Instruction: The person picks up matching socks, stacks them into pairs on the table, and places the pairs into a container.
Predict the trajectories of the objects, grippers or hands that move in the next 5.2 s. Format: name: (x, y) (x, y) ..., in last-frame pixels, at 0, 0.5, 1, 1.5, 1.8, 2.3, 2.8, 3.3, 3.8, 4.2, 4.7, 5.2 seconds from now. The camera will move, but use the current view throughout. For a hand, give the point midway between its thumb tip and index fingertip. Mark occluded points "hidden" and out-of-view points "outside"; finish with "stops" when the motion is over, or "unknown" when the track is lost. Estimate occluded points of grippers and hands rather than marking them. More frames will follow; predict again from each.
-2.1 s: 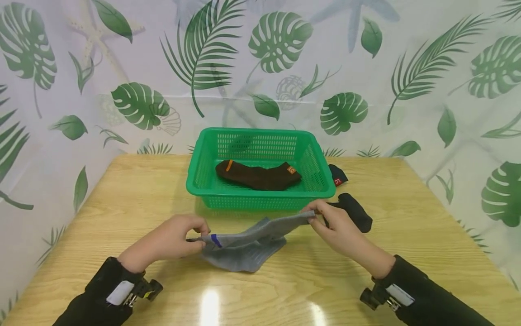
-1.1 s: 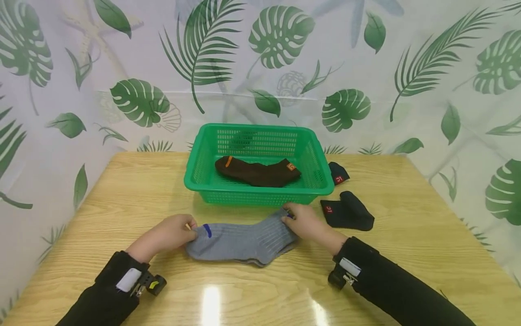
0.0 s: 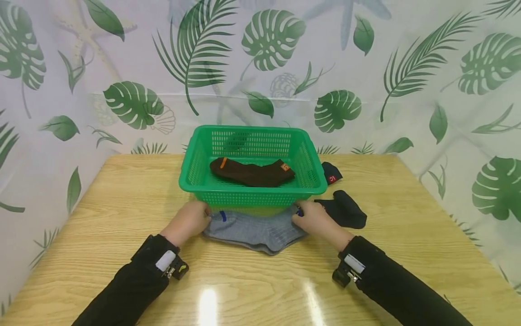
gray sock with blue logo: (252, 228) (254, 230) (254, 230) (254, 230) (254, 230) (254, 230) (254, 230) (254, 230) (254, 230) (256, 236) (259, 236) (264, 236)
left hand: (222, 213) (256, 235) (260, 253) unknown
right hand: (298, 205) (275, 233) (274, 252) (276, 256) (276, 255) (290, 239) (291, 236) (269, 234) (284, 220) (306, 221) (306, 224) (308, 213)

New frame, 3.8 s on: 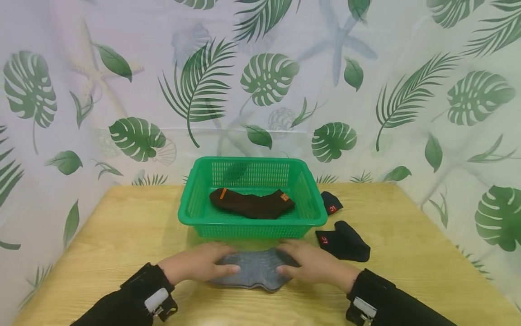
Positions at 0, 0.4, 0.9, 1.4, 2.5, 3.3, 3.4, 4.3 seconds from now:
gray sock with blue logo: (254, 268) (254, 267) (256, 268) (260, 267) (257, 178) (254, 200) (254, 200) (253, 206)
left hand: (247, 254) (218, 253) (219, 257) (221, 244) (232, 160) (229, 183) (228, 183) (231, 188)
right hand: (284, 249) (307, 251) (307, 254) (308, 242) (293, 166) (290, 189) stops

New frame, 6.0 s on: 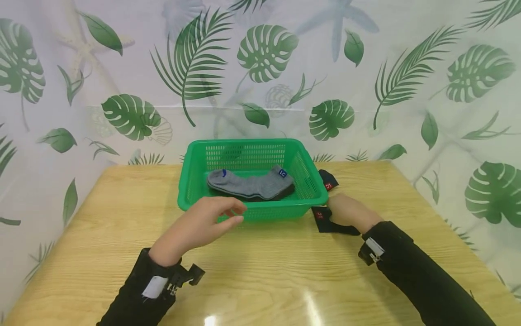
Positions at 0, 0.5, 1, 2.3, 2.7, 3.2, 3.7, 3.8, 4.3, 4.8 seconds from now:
dark navy sock with red logo: (332, 223) (316, 263) (267, 245) (258, 246) (259, 250) (264, 247) (265, 242) stops
left hand: (254, 213) (281, 248) (281, 270) (227, 267) (228, 259) (235, 230) (256, 276) (252, 276) (244, 256) (242, 255)
right hand: (334, 211) (302, 240) (286, 218) (298, 250) (301, 254) (295, 226) (279, 273) (282, 272) (288, 248) (321, 207)

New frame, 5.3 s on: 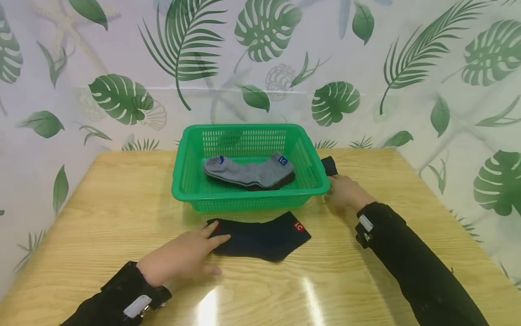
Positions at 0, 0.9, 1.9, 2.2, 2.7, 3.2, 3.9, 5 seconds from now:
dark navy sock with red logo: (329, 167) (319, 214) (272, 224) (261, 224) (259, 236) (255, 237) stops
left hand: (237, 246) (246, 237) (253, 217) (237, 206) (238, 215) (233, 218) (230, 219) (228, 225)
right hand: (326, 187) (328, 215) (306, 187) (307, 204) (297, 213) (298, 221) (296, 212) (295, 218)

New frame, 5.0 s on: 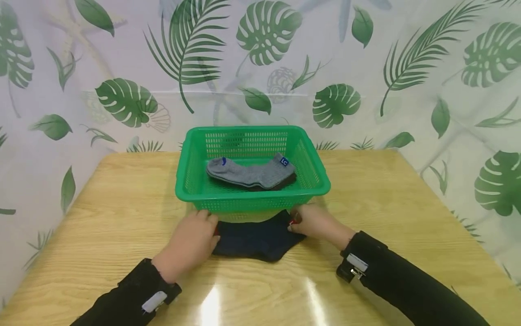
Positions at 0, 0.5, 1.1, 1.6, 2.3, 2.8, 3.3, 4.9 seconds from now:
dark navy sock with red logo: (256, 237) (251, 236) (251, 236) (251, 236) (254, 239) (256, 240) (260, 236) (255, 159)
left hand: (230, 225) (254, 260) (253, 259) (254, 262) (228, 221) (225, 222) (230, 218) (231, 147)
right hand: (296, 219) (276, 253) (275, 262) (277, 263) (299, 222) (300, 224) (304, 210) (290, 151)

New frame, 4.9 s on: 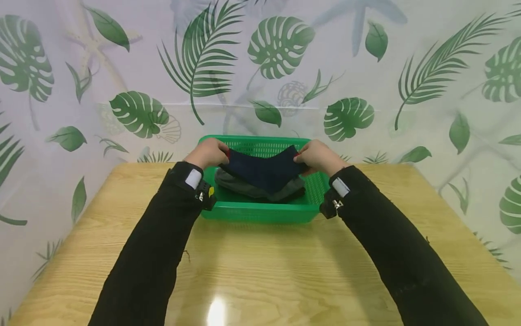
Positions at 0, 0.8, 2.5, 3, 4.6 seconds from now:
dark navy sock with red logo: (264, 171) (265, 198) (262, 195) stops
left hand: (240, 158) (238, 188) (260, 182) (265, 199) (219, 162)
right hand: (300, 163) (301, 178) (282, 184) (279, 194) unknown

